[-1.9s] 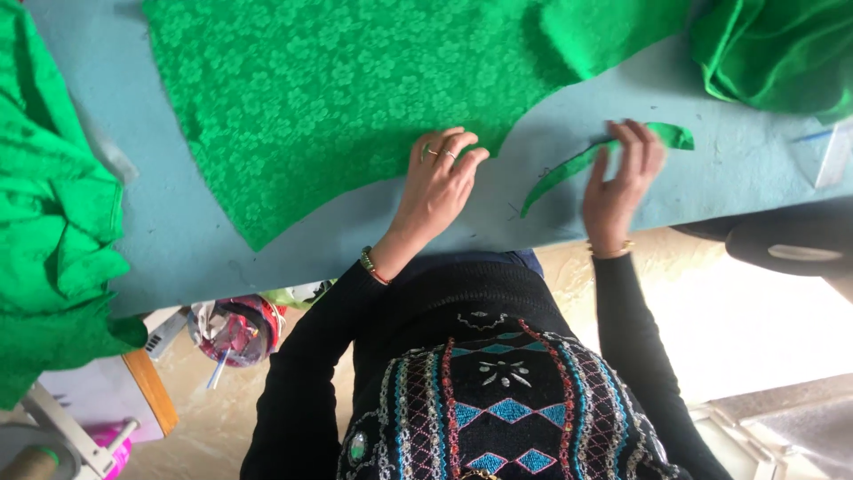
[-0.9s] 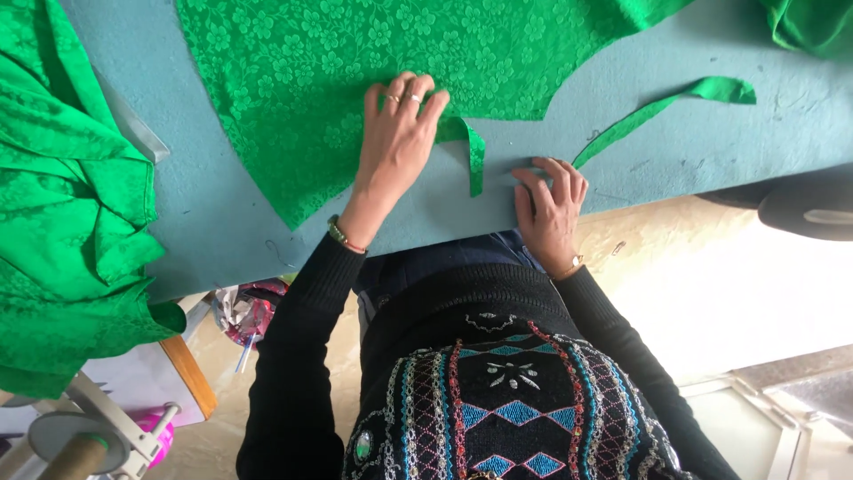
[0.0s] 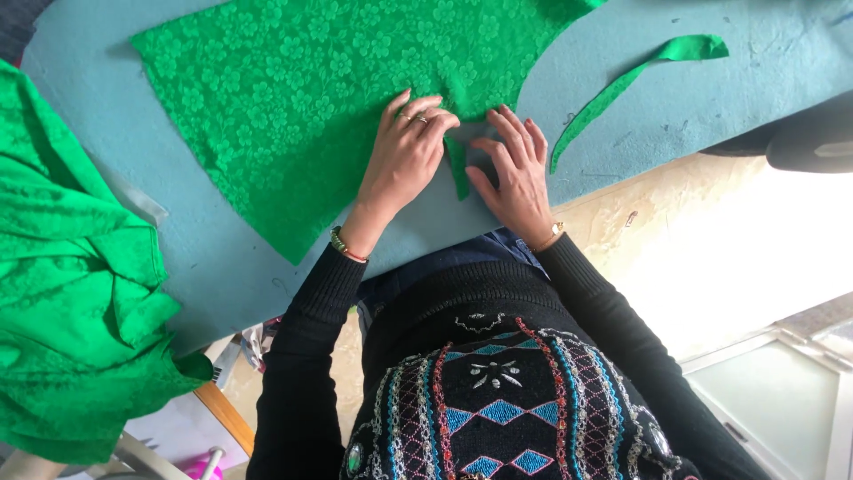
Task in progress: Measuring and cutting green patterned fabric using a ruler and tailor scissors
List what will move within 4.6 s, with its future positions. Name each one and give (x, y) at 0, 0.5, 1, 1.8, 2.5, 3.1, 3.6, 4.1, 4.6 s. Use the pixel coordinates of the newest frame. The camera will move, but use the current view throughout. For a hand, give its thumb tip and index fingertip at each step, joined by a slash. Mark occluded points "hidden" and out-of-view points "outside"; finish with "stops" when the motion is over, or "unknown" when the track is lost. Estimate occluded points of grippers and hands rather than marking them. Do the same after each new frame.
green floral fabric panel: (353, 87) (345, 75) (345, 75) (345, 75) (345, 75) (386, 67) (390, 57) (399, 58) (399, 58)
left hand: (439, 131)/(455, 125) (474, 116)/(477, 103) (461, 136)/(450, 85) (324, 97)/(262, 64) (387, 101)/(336, 54) (562, 32)/outside (570, 36)/outside (569, 34)/outside (562, 32)/outside
right hand: (469, 165)/(473, 145) (477, 165)/(484, 147) (465, 151)/(473, 106) (456, 148)/(462, 108) (490, 136)/(499, 97) outside outside outside outside

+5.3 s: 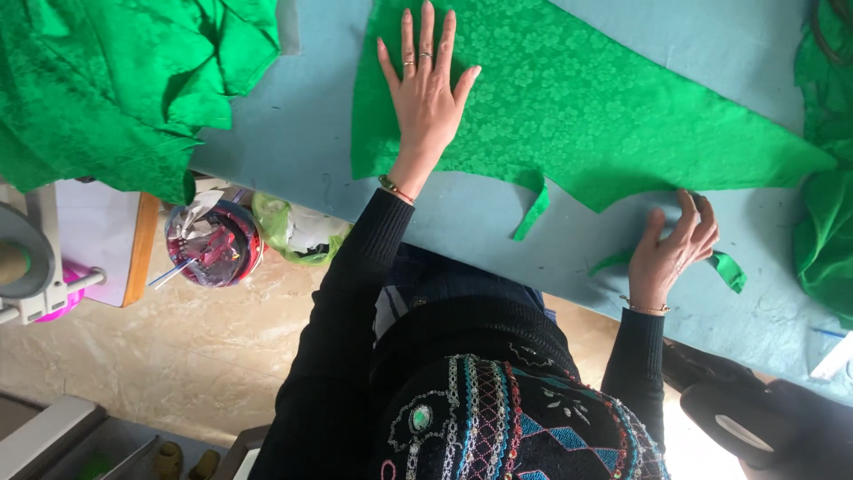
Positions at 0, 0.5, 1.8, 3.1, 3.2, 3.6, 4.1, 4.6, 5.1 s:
large tailor scissors: (829, 33) hidden hidden hidden hidden (734, 307) (733, 308) (720, 300) (703, 299)
narrow green fabric strip: (534, 209) (534, 209) (534, 209) (549, 222) (556, 222) (540, 245) (540, 245) (540, 245) (558, 222)
left hand: (482, 64)/(451, 12) (460, 64)/(426, 11) (557, 251)/(550, 228) (534, 223)/(533, 206) (543, 228)/(542, 210) (579, 238)/(577, 215) (602, 232)/(592, 215) (603, 245)/(598, 228) (567, 238)/(567, 228)
right hand: (659, 208)/(681, 192) (678, 233)/(697, 218) unknown

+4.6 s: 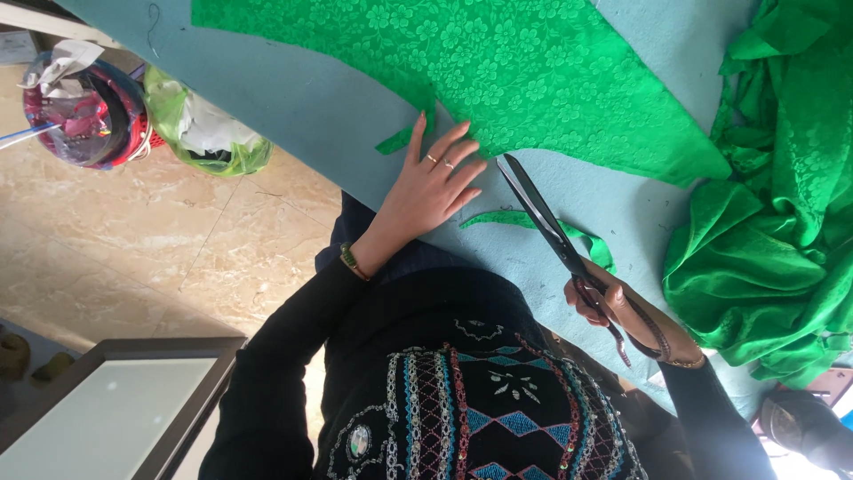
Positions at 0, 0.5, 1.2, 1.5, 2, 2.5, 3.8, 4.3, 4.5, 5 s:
large tailor scissors: (573, 261) (552, 248) (543, 231) (547, 227) (548, 225) (545, 221) (540, 214) stops
narrow green fabric strip: (397, 139) (420, 120) (418, 121) (417, 120) (416, 121) (414, 122) (414, 124) (415, 126) (413, 127) (410, 132)
left hand: (484, 184)/(483, 162) (447, 164)/(450, 153) (445, 163)/(447, 154) (445, 162)/(446, 154) (443, 162)/(445, 155) stops
right hand: (609, 289)/(558, 264) (580, 274)/(530, 243) (553, 254)/(527, 222) (552, 248)/(535, 217) (554, 250)/(541, 218) (552, 245)/(535, 217) (550, 233)/(525, 206) (550, 230)/(522, 204) (546, 228)/(519, 200) (551, 229)/(529, 203)

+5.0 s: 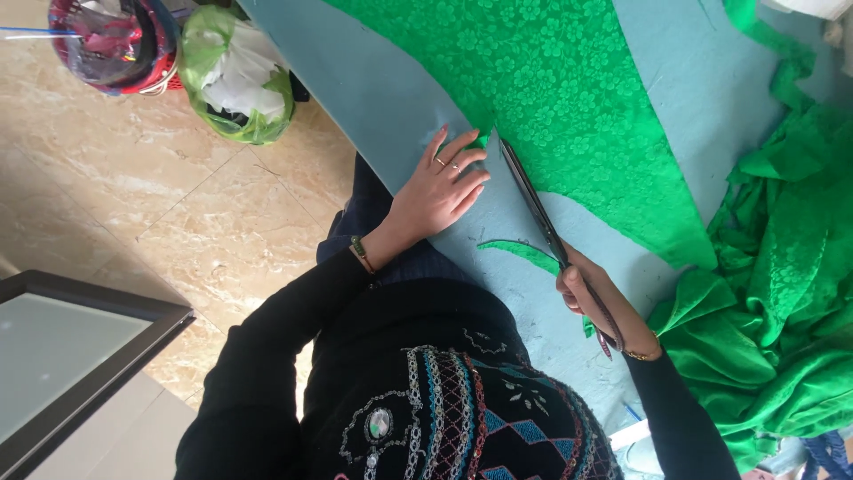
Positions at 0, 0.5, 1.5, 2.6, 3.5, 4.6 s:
large tailor scissors: (556, 247) (558, 246) (555, 207) (561, 202) (563, 180) (563, 162)
left hand: (482, 184)/(485, 179) (483, 167)/(479, 138) (485, 148)/(483, 148) stops
right hand: (565, 267)/(545, 241) (568, 262)/(544, 242) (576, 228)/(546, 229) (576, 215)/(549, 202) (574, 196)/(551, 179) (581, 176)/(560, 194)

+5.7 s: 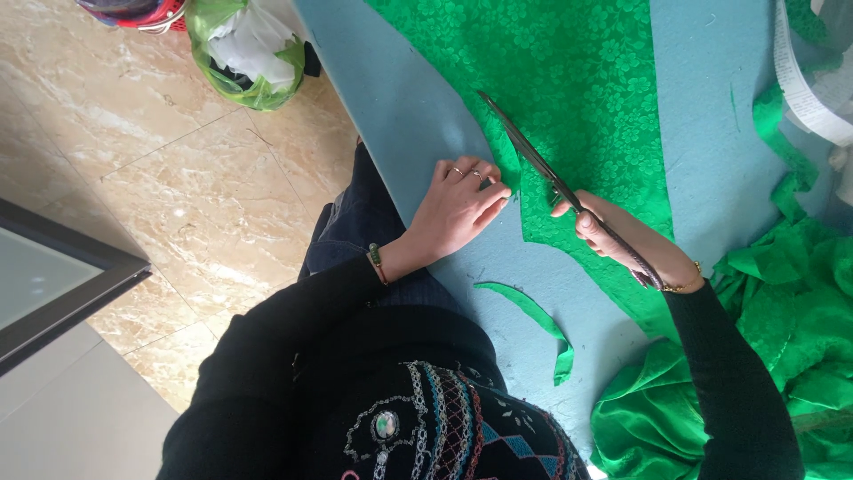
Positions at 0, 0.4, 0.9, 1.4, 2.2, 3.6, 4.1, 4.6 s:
large tailor scissors: (566, 195) (560, 180) (548, 160) (531, 139) (500, 103) (595, 259) (667, 390) (582, 468)
narrow green fabric strip: (509, 171) (508, 168) (504, 164) (502, 161) (497, 150) (468, 196) (567, 355) (590, 349)
left hand: (501, 197)/(498, 199) (501, 196)/(498, 197) (500, 196)/(495, 197) (498, 195)/(496, 195) (497, 195)/(499, 192) (512, 306)/(513, 305) (521, 272)/(556, 245) (488, 224)/(543, 196)
right hand: (576, 212)/(559, 217) (566, 197)/(551, 203) (552, 179)/(540, 189) (541, 156)/(528, 173) (509, 111)/(502, 141) (554, 297)/(547, 280) (618, 383)/(633, 372) (594, 446)/(604, 436)

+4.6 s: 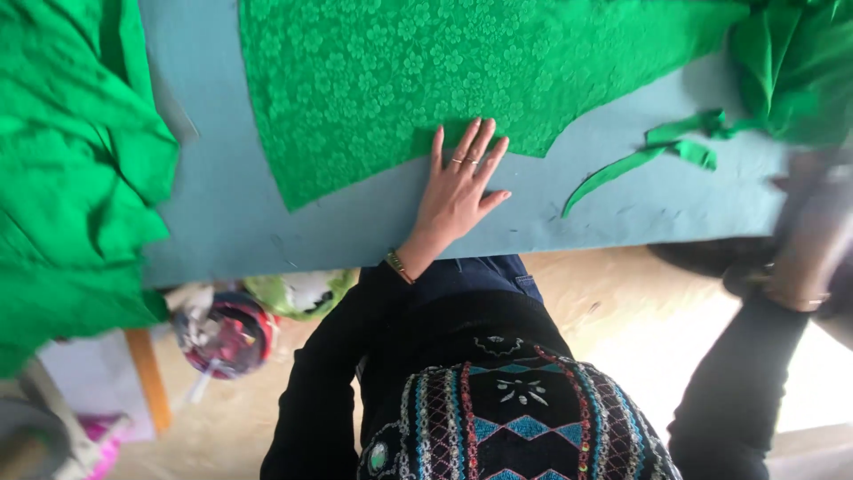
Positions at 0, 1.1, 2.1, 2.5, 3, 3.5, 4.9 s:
large tailor scissors: (820, 200) (632, 232) (633, 186) (635, 178) (634, 174) (632, 175) (628, 169)
left hand: (512, 193)/(509, 139) (518, 199)/(508, 161) (532, 186)/(501, 162) (529, 187)/(498, 164) (529, 188)/(498, 165) (529, 188)/(498, 165) (528, 188)/(505, 164)
right hand: (802, 176)/(799, 158) (684, 242)/(623, 270) (654, 202)/(614, 182) (644, 197)/(618, 172) (645, 192)/(618, 172) (650, 186)/(620, 177) (654, 181)/(617, 176)

